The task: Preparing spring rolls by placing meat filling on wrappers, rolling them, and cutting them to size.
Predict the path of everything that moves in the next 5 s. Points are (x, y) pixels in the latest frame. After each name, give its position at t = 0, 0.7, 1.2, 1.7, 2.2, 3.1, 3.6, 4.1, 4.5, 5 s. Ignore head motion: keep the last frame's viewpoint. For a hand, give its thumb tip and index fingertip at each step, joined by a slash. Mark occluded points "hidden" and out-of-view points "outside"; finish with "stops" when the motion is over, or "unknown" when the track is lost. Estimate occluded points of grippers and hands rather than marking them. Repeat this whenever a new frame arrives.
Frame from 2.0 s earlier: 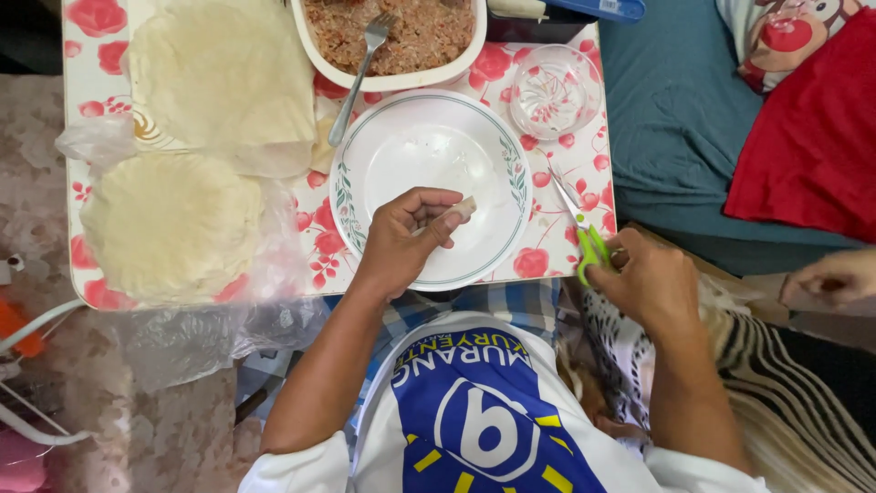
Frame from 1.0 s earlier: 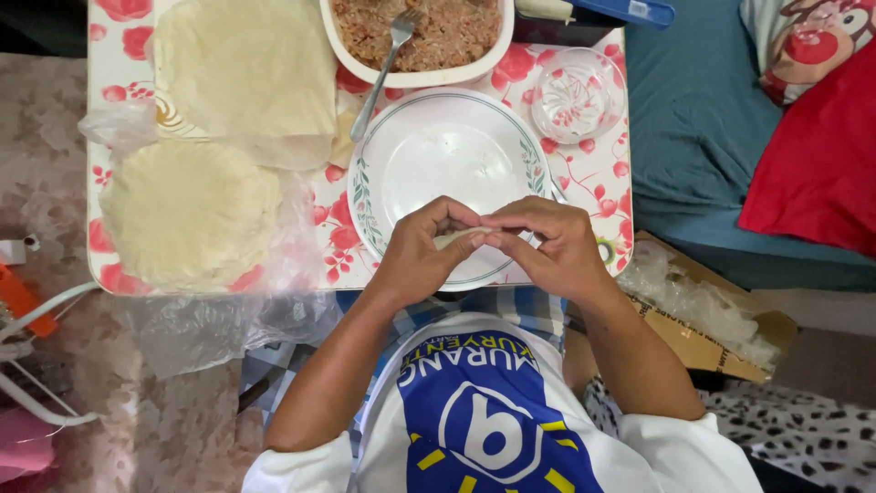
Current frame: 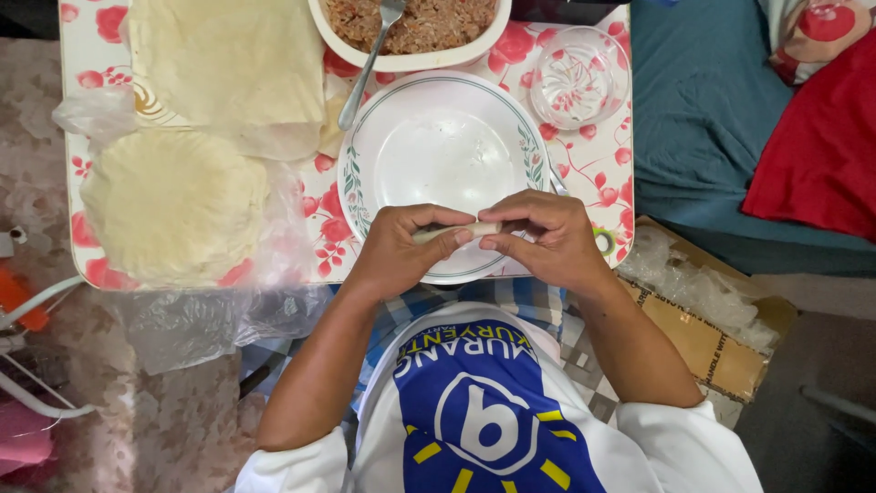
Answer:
left hand: (470, 234)/(475, 219) (476, 226)/(477, 212) (473, 229)/(477, 215) (476, 292)/(485, 211) (476, 244)/(473, 223) (462, 237)/(475, 233) (457, 231)/(484, 238) (474, 243)/(489, 223) (457, 228)/(470, 205) (452, 224)/(472, 200)
right hand: (488, 244)/(483, 215) (491, 228)/(503, 217) (486, 233)/(502, 199) (501, 213)/(495, 213) (464, 231)/(454, 232) (472, 230)/(481, 199) (464, 242)/(468, 200) (484, 228)/(487, 198) (553, 134)/(578, 96) (565, 122)/(572, 114)

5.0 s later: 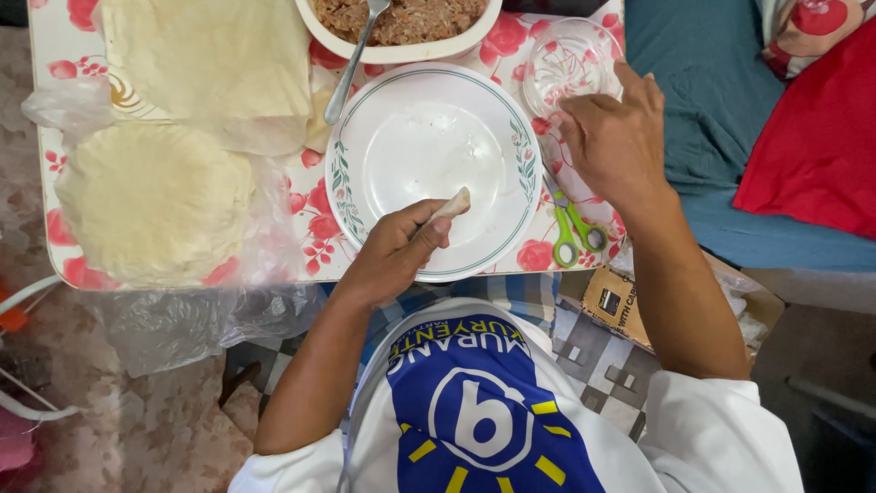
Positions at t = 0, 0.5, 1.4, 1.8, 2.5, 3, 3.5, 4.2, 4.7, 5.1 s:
rolled spring roll: (441, 216) (456, 214) (431, 236) (423, 235) (424, 237) (426, 238) (417, 235) (434, 248) (415, 250) (430, 252)
left hand: (442, 220)/(463, 195) (452, 219)/(478, 211) (439, 238)/(455, 226) (435, 237)/(452, 222) (432, 239)/(443, 205) (442, 239)/(448, 212) (426, 239)/(434, 216) (437, 252)/(446, 229) (425, 257)/(426, 218) (445, 257)/(447, 230)
right hand: (557, 114)/(565, 106) (479, 233)/(471, 176) (446, 214)/(446, 214) (441, 228)/(437, 213) (446, 238)/(445, 218) (444, 233)/(444, 209) (471, 226)/(473, 192) (448, 250)/(464, 229) (531, 257)/(539, 240) (572, 255)/(585, 239)

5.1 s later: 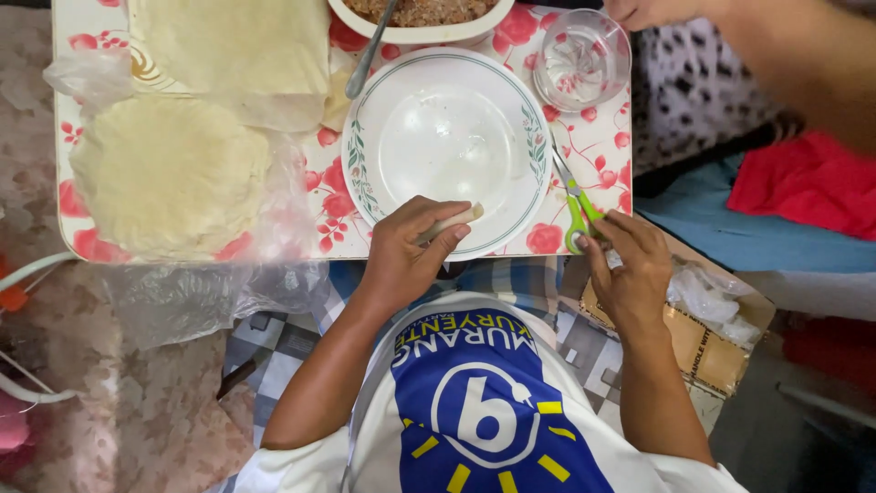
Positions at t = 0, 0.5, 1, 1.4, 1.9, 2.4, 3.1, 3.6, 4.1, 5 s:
rolled spring roll: (450, 222) (448, 215) (427, 154) (438, 183) (470, 205) (471, 214) (467, 224) (503, 232) (545, 238) (555, 219)
green-handled scissors: (575, 193) (580, 205) (586, 226) (628, 228) (536, 261) (521, 259) (516, 266) (543, 275) (572, 280) (594, 275)
left hand: (465, 227)/(468, 201) (464, 217)/(468, 193) (448, 160)/(446, 139) (456, 190)/(457, 167) (487, 210)/(493, 189) (488, 217)/(497, 201) (483, 225)/(496, 216) (523, 236)/(530, 230) (564, 240)/(568, 237) (556, 219)/(566, 208)
right hand: (583, 236)/(595, 221) (582, 247)/(601, 233) (599, 263)/(606, 236) (630, 271)/(636, 237) (535, 326)/(522, 276) (528, 323)/(511, 280) (518, 324)/(509, 284) (534, 335)/(524, 290) (554, 333)/(545, 292) (577, 344)/(540, 293)

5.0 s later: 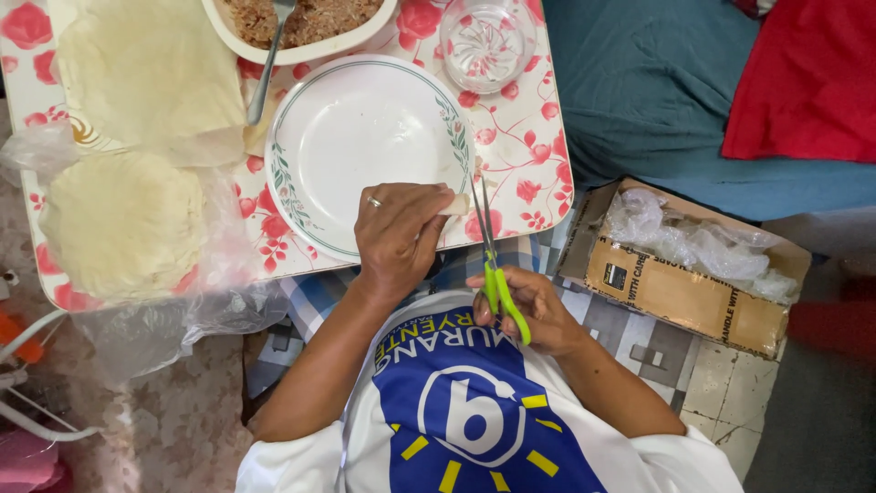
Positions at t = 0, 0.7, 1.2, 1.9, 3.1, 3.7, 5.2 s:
rolled spring roll: (446, 208) (449, 209) (452, 211) (467, 220) (445, 228) (442, 233) (440, 236)
left hand: (449, 207)/(452, 195) (449, 209)/(453, 200) (451, 209)/(457, 204) (467, 219)/(474, 214) (466, 241)/(466, 221) (462, 241)/(465, 226) (459, 243)/(465, 233)
right hand: (503, 329)/(469, 282) (472, 320)/(458, 279) (470, 317)/(461, 277) (479, 314)/(470, 275) (496, 326)/(478, 286) (491, 327)/(474, 290) (487, 332)/(473, 294)

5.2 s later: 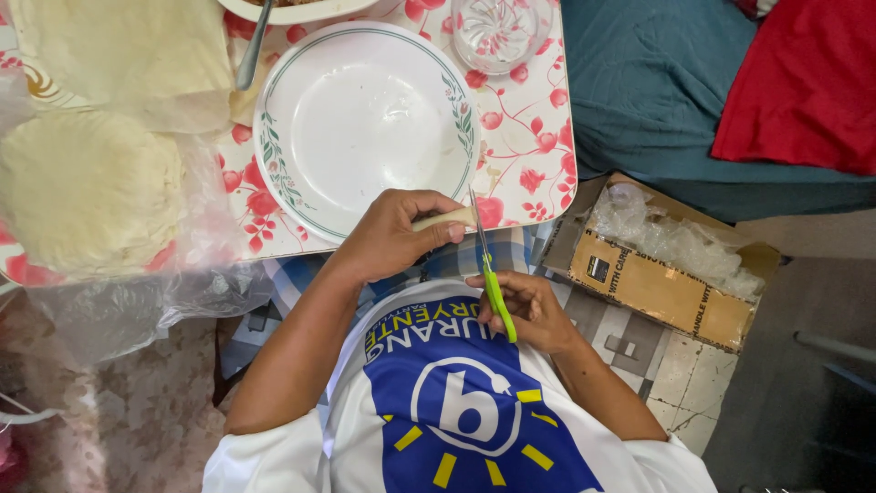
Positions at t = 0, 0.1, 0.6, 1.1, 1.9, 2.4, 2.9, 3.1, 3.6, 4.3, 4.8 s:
rolled spring roll: (445, 220) (446, 221) (446, 221) (448, 223) (448, 220) (445, 210) (440, 207) (435, 206) (426, 208) (414, 218) (397, 214)
green-handled scissors: (487, 262) (487, 262) (485, 261) (488, 263) (508, 259) (508, 248) (550, 165) (534, 155) (518, 160) stops
left hand: (466, 229)/(471, 219) (465, 229)/(471, 221) (464, 230)/(469, 228) (465, 230)/(474, 231) (465, 227)/(476, 220) (468, 220)/(470, 193) (453, 215)/(458, 191) (442, 214)/(453, 189) (433, 218)/(439, 191) (420, 225)/(420, 200) (403, 222)/(402, 191)
right hand: (486, 322)/(471, 282) (487, 320)/(470, 281) (486, 320)/(472, 282) (488, 321)/(475, 286) (508, 315)/(489, 275) (498, 301)/(490, 257) (560, 219)/(590, 197) (549, 204)/(571, 166) (542, 194)/(546, 188) (435, 226)/(439, 208) (423, 216)/(423, 204)

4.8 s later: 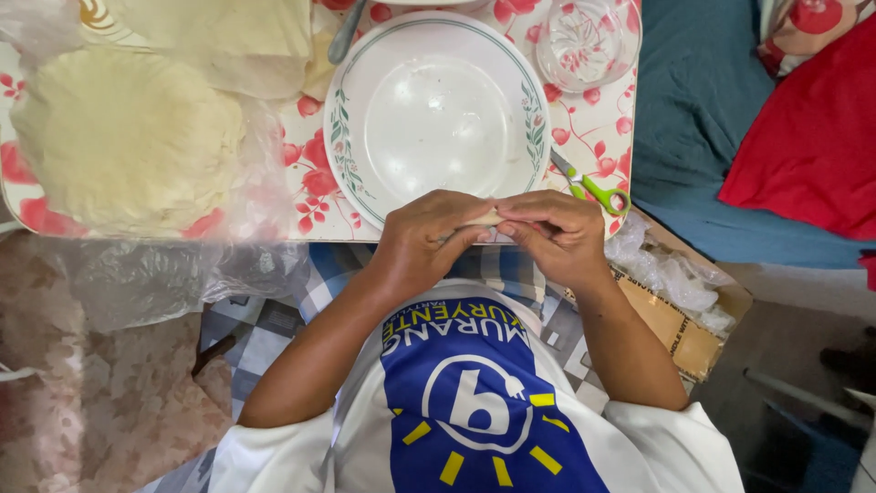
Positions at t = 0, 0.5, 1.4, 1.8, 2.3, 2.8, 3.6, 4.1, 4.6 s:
rolled spring roll: (479, 220) (473, 220) (473, 220) (459, 217) (474, 225) (485, 221) (497, 228) (484, 230) (482, 210)
green-handled scissors: (578, 179) (578, 179) (578, 179) (578, 179) (578, 179) (578, 179) (578, 179) (578, 179) (587, 196)
left hand: (486, 230)/(496, 199) (479, 231)/(475, 201) (494, 239)/(492, 215) (480, 226)/(474, 207) (488, 235)/(487, 213) (489, 230)/(499, 205) (494, 224)/(514, 220) (483, 219)/(507, 218) (486, 198)/(499, 189)
right hand: (501, 225)/(504, 214) (504, 219)/(504, 204) (482, 226)/(463, 212) (492, 239)/(510, 204) (477, 233)/(495, 222) (507, 239)/(527, 219) (544, 246)/(563, 225) (594, 227)/(612, 212) (602, 236)/(628, 218)

